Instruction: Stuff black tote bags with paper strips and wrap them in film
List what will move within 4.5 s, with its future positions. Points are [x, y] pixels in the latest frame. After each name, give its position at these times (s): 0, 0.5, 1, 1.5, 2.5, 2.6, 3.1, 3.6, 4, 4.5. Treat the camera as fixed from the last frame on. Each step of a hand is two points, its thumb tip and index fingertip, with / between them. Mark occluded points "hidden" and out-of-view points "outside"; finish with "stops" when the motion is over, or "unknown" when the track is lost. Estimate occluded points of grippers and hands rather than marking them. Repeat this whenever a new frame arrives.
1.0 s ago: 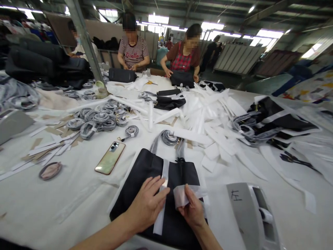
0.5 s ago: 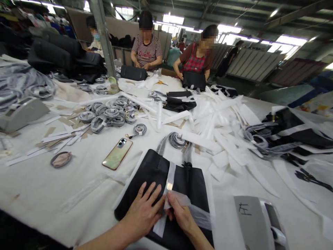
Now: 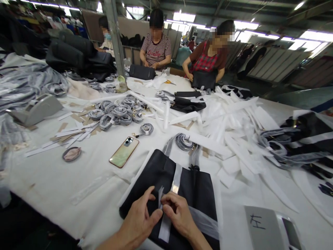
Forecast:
translucent film strip: [186, 212] [183, 211] [175, 207] [174, 206] [176, 207] [176, 206] [174, 201] [175, 207] [176, 210] [174, 210]
left hand: [157, 207]/[155, 187] [153, 188]/[153, 194] [141, 182]/[140, 187] [135, 170]/[133, 174] [149, 189]/[154, 179] [144, 183]/[149, 173] [160, 197]/[170, 189] [161, 202]/[171, 194] [166, 210]/[177, 205] [168, 215]/[180, 208]
right hand: [163, 204]/[162, 207] [168, 206]/[163, 200] [158, 210]/[152, 194] [159, 209]/[152, 194] [159, 212]/[152, 194] [156, 215]/[151, 194] [153, 218]/[151, 209] [177, 229]/[166, 214] [179, 234]/[173, 210] [185, 235]/[180, 213]

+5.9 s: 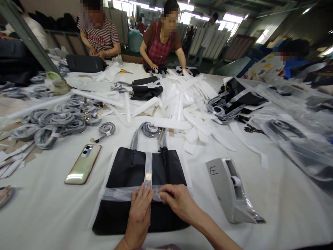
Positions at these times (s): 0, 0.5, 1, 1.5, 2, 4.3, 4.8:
left hand: [147, 201]/[154, 190] [150, 200]/[153, 187] [150, 200]/[153, 187] [150, 199]/[153, 187] [149, 200]/[152, 186] [155, 205]/[163, 196] unknown
right hand: [162, 194]/[159, 200] [168, 191]/[163, 191] [167, 201]/[167, 203] [162, 199]/[166, 197] [163, 195]/[164, 205] [171, 217]/[168, 196] [268, 209]/[254, 213]

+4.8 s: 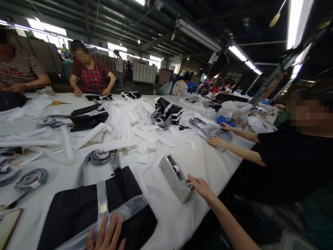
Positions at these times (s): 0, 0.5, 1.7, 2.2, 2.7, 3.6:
right hand: [189, 174]/[187, 181] [192, 182]/[193, 188] unknown

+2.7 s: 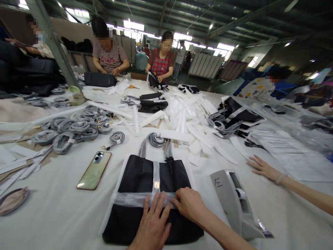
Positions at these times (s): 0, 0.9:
left hand: [168, 220]/[172, 202] [176, 220]/[177, 198]
right hand: [173, 197]/[177, 203] [185, 196]/[187, 194]

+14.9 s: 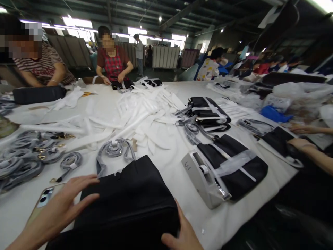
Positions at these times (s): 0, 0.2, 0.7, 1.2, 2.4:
black tote bag: [122, 208] [129, 202] [126, 199] [133, 197] [146, 182]
left hand: [98, 199]/[99, 183] [161, 188]/[168, 182] [148, 210]/[148, 190] [149, 205]/[156, 203] [136, 143]/[132, 156]
right hand: [164, 236]/[171, 197] [157, 242]/[169, 198] [161, 242]/[158, 236] unknown

